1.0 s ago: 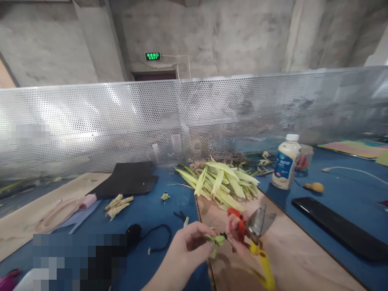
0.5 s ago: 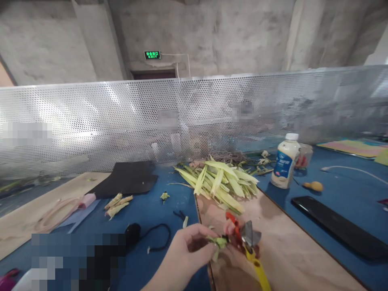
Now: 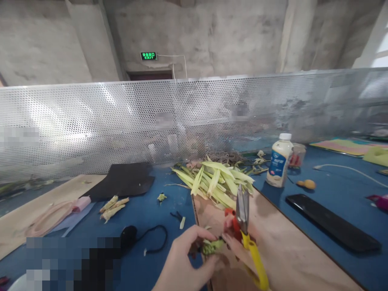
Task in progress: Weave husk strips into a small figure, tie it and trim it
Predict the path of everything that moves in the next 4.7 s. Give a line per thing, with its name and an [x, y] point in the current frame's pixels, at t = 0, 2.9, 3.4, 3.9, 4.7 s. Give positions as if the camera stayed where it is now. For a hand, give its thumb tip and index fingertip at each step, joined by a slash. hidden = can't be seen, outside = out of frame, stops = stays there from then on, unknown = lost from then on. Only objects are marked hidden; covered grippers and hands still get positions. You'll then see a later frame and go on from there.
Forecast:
small green husk figure: [212, 247] [212, 234] [214, 238] [197, 216] [196, 217]
scissors with red and yellow handles: [245, 234] [237, 227] [236, 228] [235, 230] [232, 238]
left hand: [211, 256]/[215, 244] [220, 245]/[212, 240] [222, 253]/[216, 243] [199, 222]/[192, 217] [199, 223]/[185, 215]
right hand: [222, 225]/[218, 219] [216, 241]/[218, 234] unknown

